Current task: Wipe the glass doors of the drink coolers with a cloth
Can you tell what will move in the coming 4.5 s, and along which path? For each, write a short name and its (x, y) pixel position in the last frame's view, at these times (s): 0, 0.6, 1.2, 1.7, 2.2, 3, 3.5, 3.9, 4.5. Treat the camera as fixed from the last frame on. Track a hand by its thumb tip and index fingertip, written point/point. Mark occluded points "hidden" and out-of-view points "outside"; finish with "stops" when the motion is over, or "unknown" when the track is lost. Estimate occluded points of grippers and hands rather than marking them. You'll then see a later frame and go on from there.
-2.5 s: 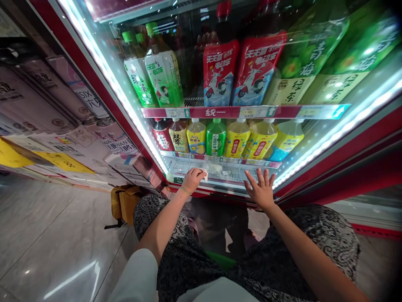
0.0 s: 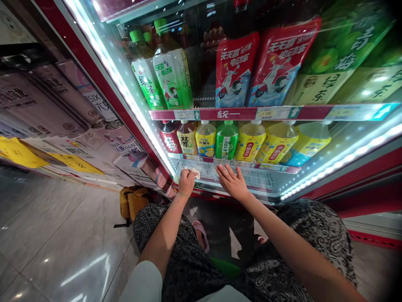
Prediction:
crumpled white cloth: (195, 174) (190, 173) (181, 165) (177, 165) (174, 172) (167, 170) (167, 172) (171, 173) (176, 175)
left hand: (192, 175)/(196, 175) (185, 176)/(190, 174) (178, 170)/(180, 164) (173, 172)/(176, 165) (171, 175)/(174, 169) (165, 172)/(166, 167) (165, 173)/(165, 169) (170, 176)/(170, 173) (175, 176)/(176, 173)
right hand: (223, 179)/(216, 169) (220, 178)/(215, 169) (220, 178)/(216, 169) (220, 178)/(216, 169) (220, 179)/(216, 170) (214, 179)/(207, 170) stops

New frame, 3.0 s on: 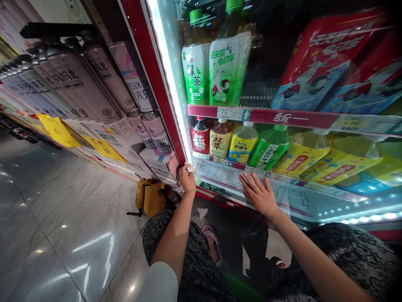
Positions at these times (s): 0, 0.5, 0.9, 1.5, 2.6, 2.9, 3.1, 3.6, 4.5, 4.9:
crumpled white cloth: (190, 169) (190, 171) (194, 172) (199, 175) (193, 176) (197, 176) (192, 176) (197, 180) (208, 185) (202, 181)
left hand: (188, 171)/(190, 165) (188, 172)/(189, 167) (192, 175)/(193, 172) (197, 176)/(199, 174) (194, 176)/(195, 175) (196, 177)/(197, 175) (193, 177)/(194, 175) (196, 176)/(194, 174) (204, 181)/(203, 179) (201, 181)/(203, 179)

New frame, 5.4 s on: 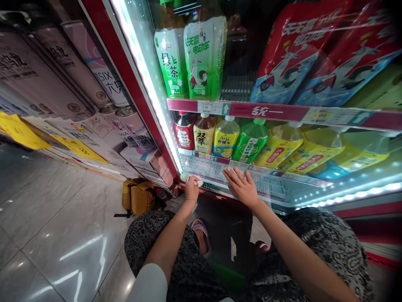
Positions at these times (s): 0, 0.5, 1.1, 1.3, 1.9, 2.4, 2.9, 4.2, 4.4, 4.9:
crumpled white cloth: (199, 182) (201, 183) (209, 182) (212, 180) (208, 185) (220, 189) (230, 185) (258, 189) (264, 189) (266, 190)
left hand: (195, 182)/(198, 182) (195, 183)/(200, 182) (203, 183)/(208, 184) (206, 181)/(211, 179) (204, 186)/(209, 185) (214, 186)/(219, 188) (223, 182)/(227, 184) (251, 190)/(256, 187) (259, 192)/(261, 188) (258, 188)/(261, 187)
right hand: (229, 182)/(223, 172) (230, 182)/(223, 172) (233, 197)/(226, 189) (235, 196)/(229, 187) (240, 195)/(234, 187) (237, 195)/(231, 188) (240, 193)/(234, 188) (267, 205)/(266, 194) (269, 204)/(274, 191) (266, 199)/(265, 189)

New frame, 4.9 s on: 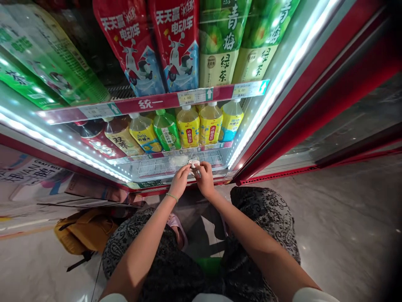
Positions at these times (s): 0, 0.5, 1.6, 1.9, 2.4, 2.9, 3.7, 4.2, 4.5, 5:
crumpled white cloth: (195, 166) (194, 165) (202, 165) (207, 168) (218, 163) (226, 161) (228, 162) (209, 167) (197, 163) (181, 173)
left hand: (187, 168)/(192, 166) (189, 166)/(193, 163) (185, 172)/(187, 165) (189, 169)/(192, 165) (191, 169)/(194, 165) (191, 171)/(193, 167) (186, 172)/(188, 168) (183, 172)/(185, 168) (176, 172)/(178, 168) (163, 171)/(164, 171)
right hand: (198, 173)/(193, 166) (200, 168)/(194, 166) (205, 170)/(197, 166) (212, 170)/(205, 168) (222, 168)/(215, 166) (229, 165)/(224, 163) (228, 168)/(224, 164) (213, 168)/(208, 165) (200, 168)/(194, 164) (185, 175)/(177, 172)

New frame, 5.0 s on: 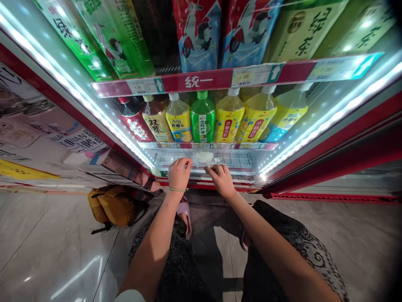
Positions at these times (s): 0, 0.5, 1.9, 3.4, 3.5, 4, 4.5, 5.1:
crumpled white cloth: (208, 168) (193, 160) (182, 175) (214, 173) (217, 171) (231, 180) (242, 177) (251, 179)
left hand: (189, 162)/(190, 162) (176, 160)/(177, 161) (162, 168)/(166, 166) (194, 172)/(195, 172) (196, 172)/(196, 172) (205, 175)/(204, 174) (213, 176)/(213, 175) (216, 177)/(216, 176)
right hand: (211, 171)/(203, 166) (197, 169)/(188, 163) (187, 179)/(180, 174) (219, 178)/(212, 172) (222, 176)/(216, 172) (236, 179)/(229, 175) (249, 179)/(240, 174) (253, 182)/(250, 174)

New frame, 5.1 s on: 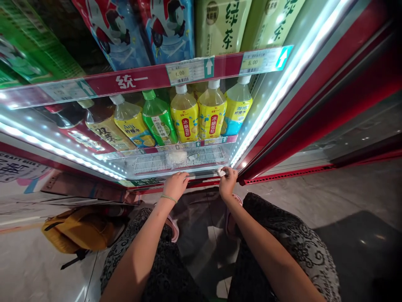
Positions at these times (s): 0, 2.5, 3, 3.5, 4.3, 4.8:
crumpled white cloth: (222, 172) hidden hidden (219, 169) (247, 162) (240, 169)
left hand: (187, 178)/(188, 176) (190, 180)/(190, 177) (191, 180)/(191, 177) (191, 180)/(191, 177) (199, 177)/(199, 175) (199, 177)/(199, 176)

